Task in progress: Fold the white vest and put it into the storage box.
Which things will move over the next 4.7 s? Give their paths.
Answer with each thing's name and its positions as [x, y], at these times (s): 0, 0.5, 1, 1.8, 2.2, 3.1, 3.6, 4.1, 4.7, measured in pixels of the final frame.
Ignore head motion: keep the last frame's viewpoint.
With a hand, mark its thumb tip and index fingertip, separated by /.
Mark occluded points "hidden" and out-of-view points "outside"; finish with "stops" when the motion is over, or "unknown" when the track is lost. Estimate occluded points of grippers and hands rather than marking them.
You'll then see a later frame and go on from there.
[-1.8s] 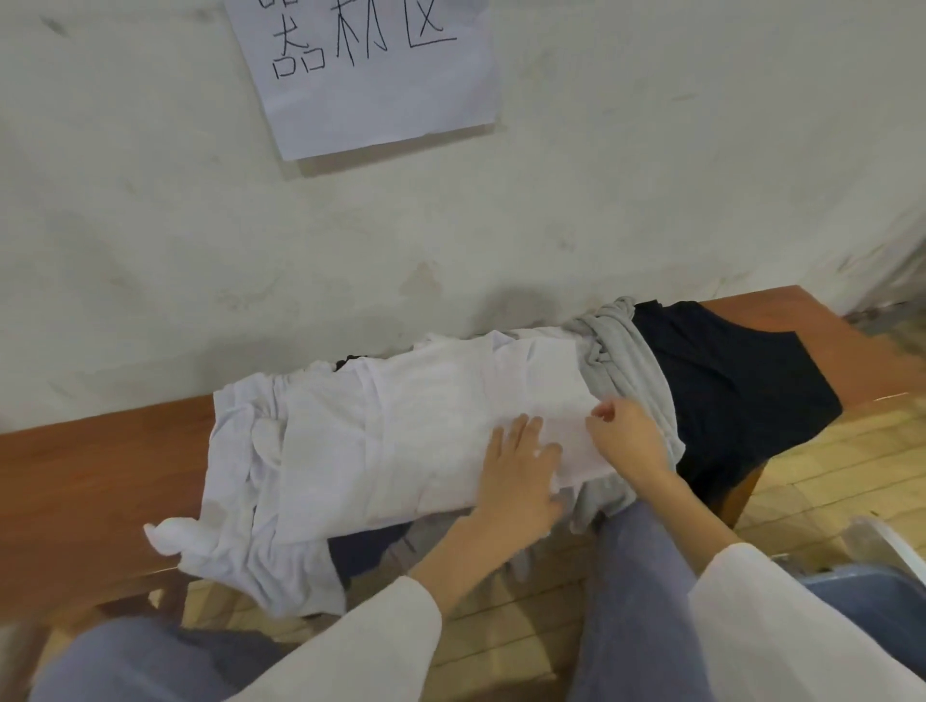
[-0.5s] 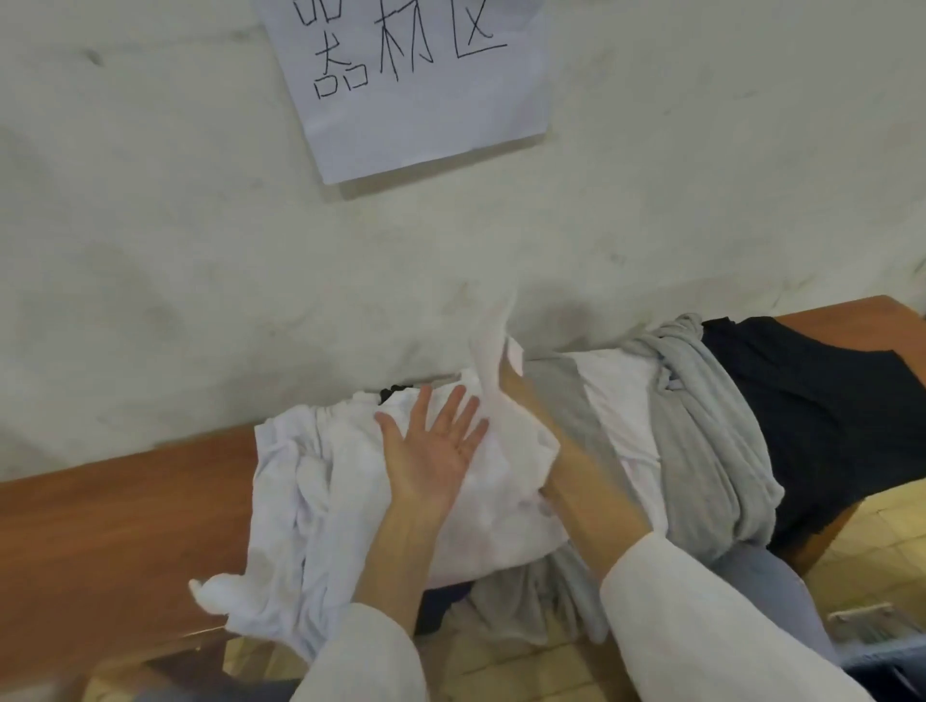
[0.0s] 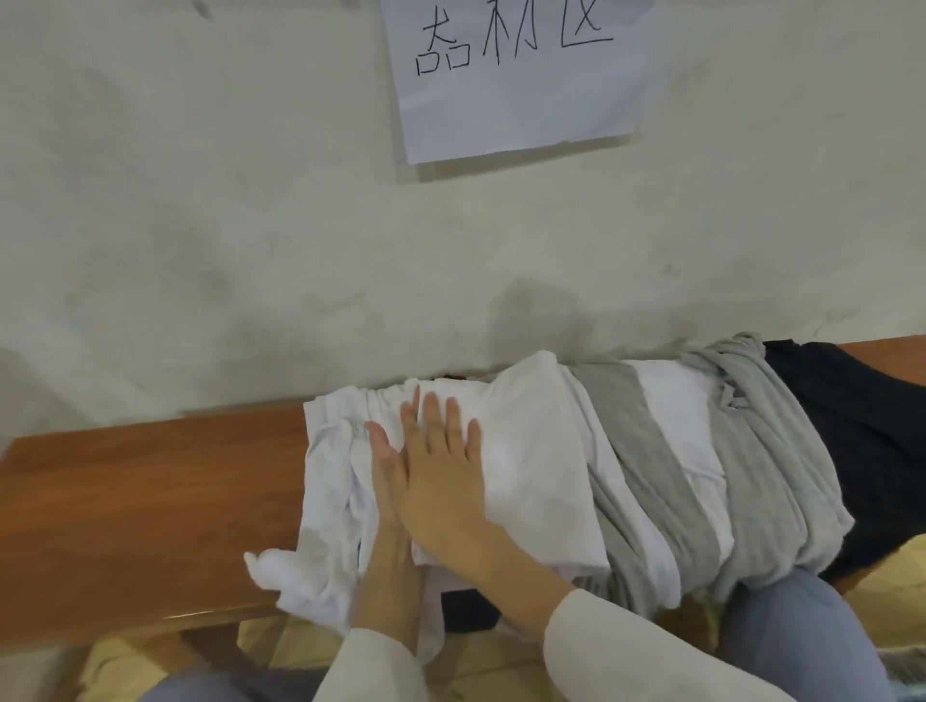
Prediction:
white vest: [499, 470] [469, 486] [470, 482] [480, 486] [484, 494] [477, 486] [471, 482] [791, 488] outside
right hand: [372, 433]/[408, 397] [462, 411]/[475, 381] [487, 427]/[505, 385] [538, 507]/[533, 486] [543, 559]/[549, 561] [523, 436]/[529, 449] [496, 424]/[483, 421] [781, 356]/[788, 392] outside

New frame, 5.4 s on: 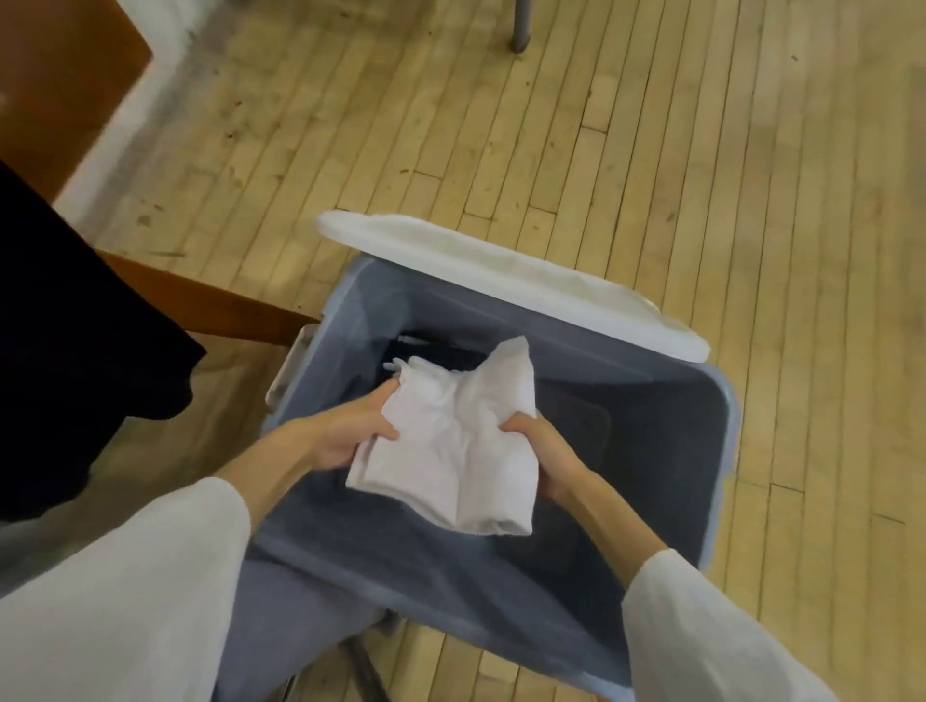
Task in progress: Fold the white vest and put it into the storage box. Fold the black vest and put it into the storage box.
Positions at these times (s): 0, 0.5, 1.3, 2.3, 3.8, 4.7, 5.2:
white vest: [451, 441] [433, 398] [384, 427] hidden hidden hidden hidden
left hand: [402, 441]/[425, 379] [378, 437]/[367, 402] [292, 402]/[306, 390] outside unknown
right hand: [493, 421]/[494, 398] [464, 437]/[486, 400] [285, 389]/[274, 402] unknown

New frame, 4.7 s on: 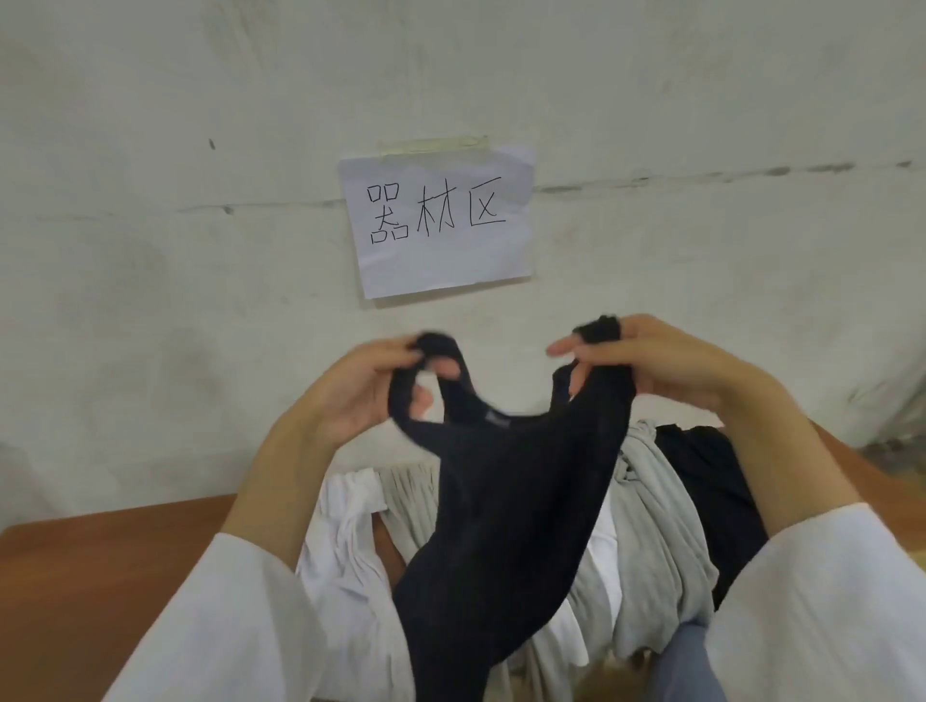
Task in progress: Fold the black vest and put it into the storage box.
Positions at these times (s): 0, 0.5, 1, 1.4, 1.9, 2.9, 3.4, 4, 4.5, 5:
black vest: [506, 521] [458, 563] [458, 581] [470, 535] [481, 510] [486, 418] [491, 508] [485, 335] [484, 323] [465, 314]
left hand: [420, 349]/[443, 343] [427, 507]/[449, 533] [403, 523]/[397, 534] [370, 420]/[391, 426] [469, 569]/[459, 564] [371, 391]/[364, 341] [451, 543]/[437, 519] [394, 312]/[404, 293] [315, 260]/[322, 254] [285, 243]/[281, 230]
right hand: [569, 350]/[552, 366] [495, 519]/[489, 539] [537, 534]/[534, 525] [626, 398]/[584, 401] [534, 499]/[543, 484] [589, 375]/[590, 348] [545, 538]/[545, 505] [577, 317]/[571, 303] [643, 259]/[634, 249] [665, 235]/[654, 252]

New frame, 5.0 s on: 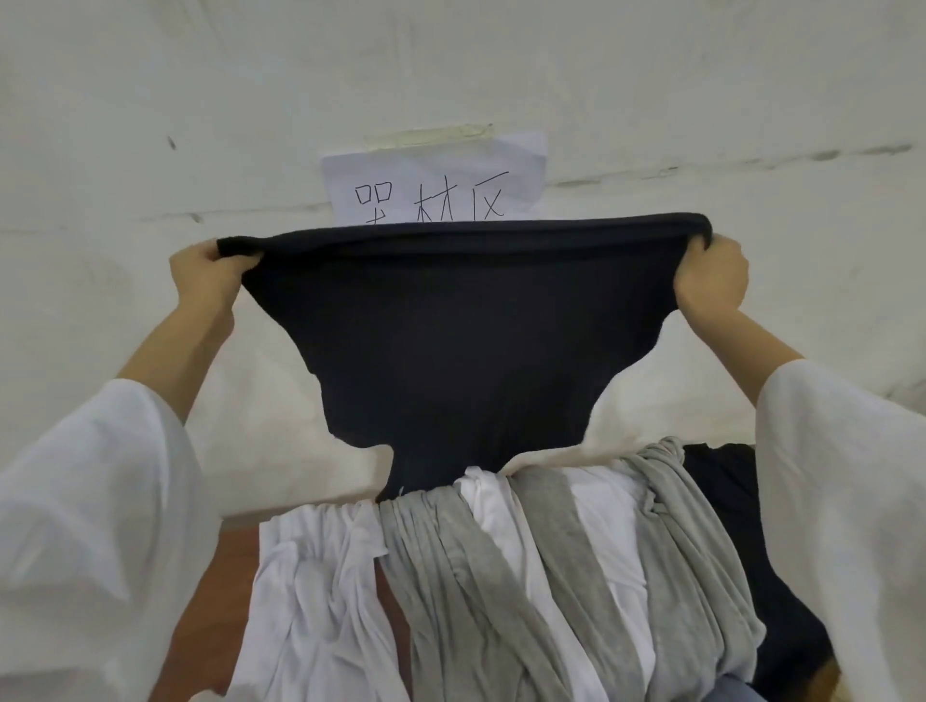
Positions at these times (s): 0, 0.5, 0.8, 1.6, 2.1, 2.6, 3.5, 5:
black vest: [470, 336] [460, 379] [496, 542] [493, 533] [491, 523] [466, 394] [518, 622] [494, 592]
left hand: [259, 259]/[255, 245] [262, 287]/[276, 280] [278, 525]/[304, 531] [304, 529]/[313, 545] [306, 547]/[314, 543] [268, 344]/[283, 348] [305, 647]/[304, 663] [308, 658]/outside
right hand: [705, 241]/[689, 259] [658, 277]/[650, 262] [696, 490]/[700, 484] [665, 463]/[655, 481] [667, 497]/[656, 516] [669, 320]/[665, 334] [723, 580]/[731, 595] [648, 562]/[668, 593]

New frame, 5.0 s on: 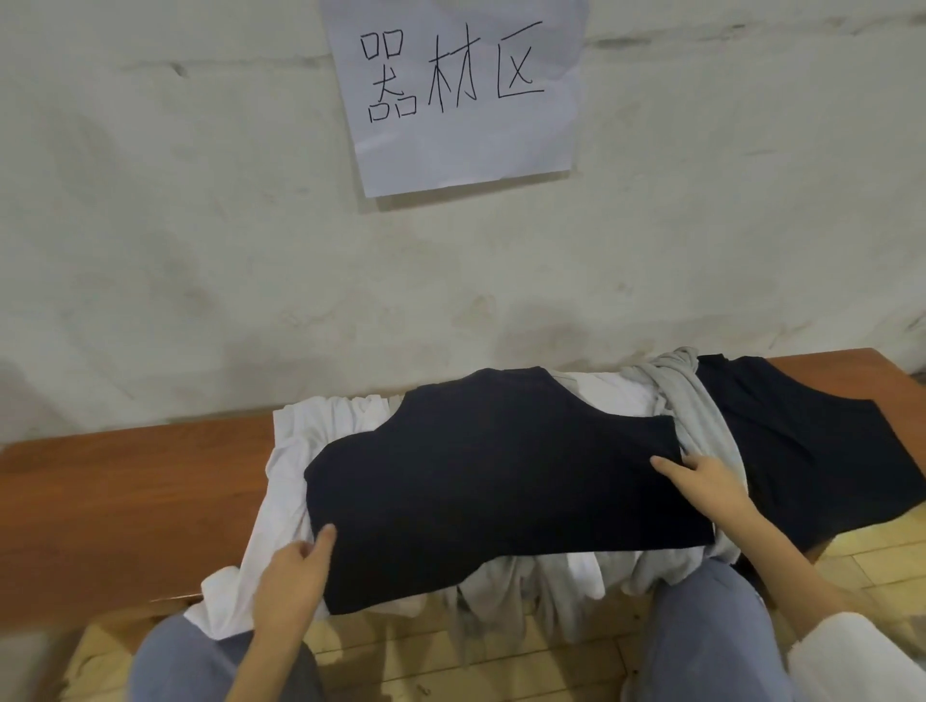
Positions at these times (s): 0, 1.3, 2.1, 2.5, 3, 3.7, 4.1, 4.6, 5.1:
black vest: [499, 478] [514, 498] [496, 493] [503, 496] [498, 506] [496, 479] [494, 462] [508, 480] [505, 506]
left hand: [325, 523]/[328, 565] [345, 469]/[324, 452] [320, 452]/[318, 456] [323, 452]/[311, 420] [440, 379]/[432, 400] [418, 344]/[414, 334] [412, 310]/[411, 306] [412, 372]/[398, 371] [409, 515]/[408, 502]
right hand: [651, 458]/[667, 486] [677, 437]/[683, 417] [615, 418]/[629, 416] [625, 399]/[627, 387] [513, 369]/[531, 374] [525, 331]/[516, 346] [520, 306]/[532, 271] [561, 351]/[556, 327] [601, 478]/[590, 467]

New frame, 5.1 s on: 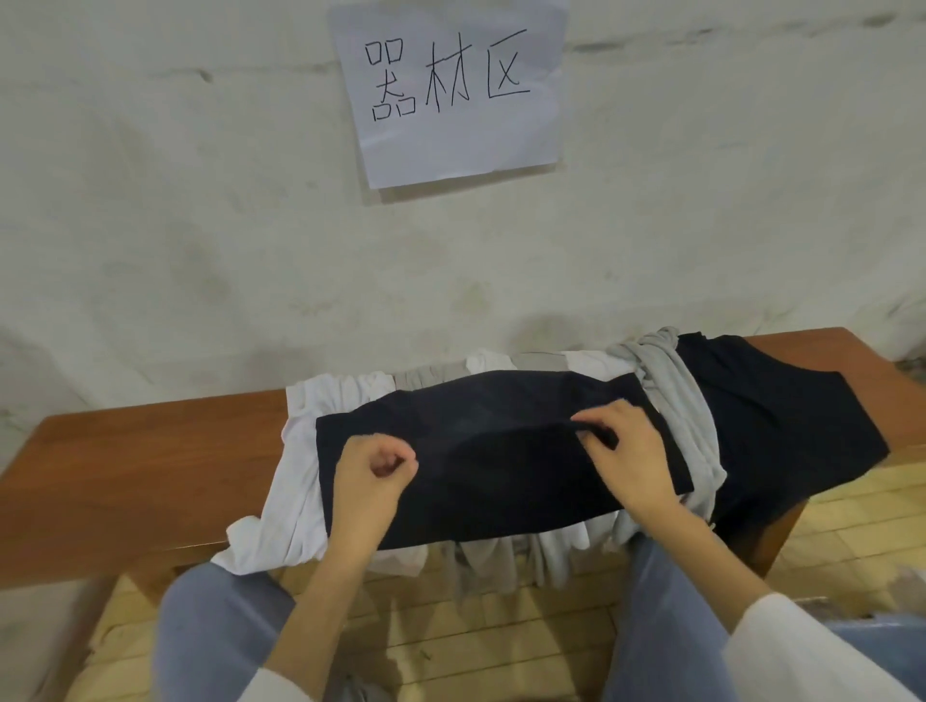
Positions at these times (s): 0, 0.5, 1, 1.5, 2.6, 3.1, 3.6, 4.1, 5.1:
black vest: [495, 456] [494, 457] [493, 457] [491, 459] [488, 458] [449, 462] [413, 466] [405, 470] [412, 481]
left hand: [410, 463]/[409, 450] [420, 489]/[416, 473] [453, 426]/[438, 398] [413, 435]/[394, 407] [655, 406]/[637, 397] [482, 411]/[493, 402] [359, 439]/[375, 448] [302, 471]/[308, 465] [358, 549]/[365, 535]
right hand: [581, 432]/[571, 422] [586, 478]/[571, 468] [507, 407]/[518, 378] [576, 425]/[576, 412] unknown

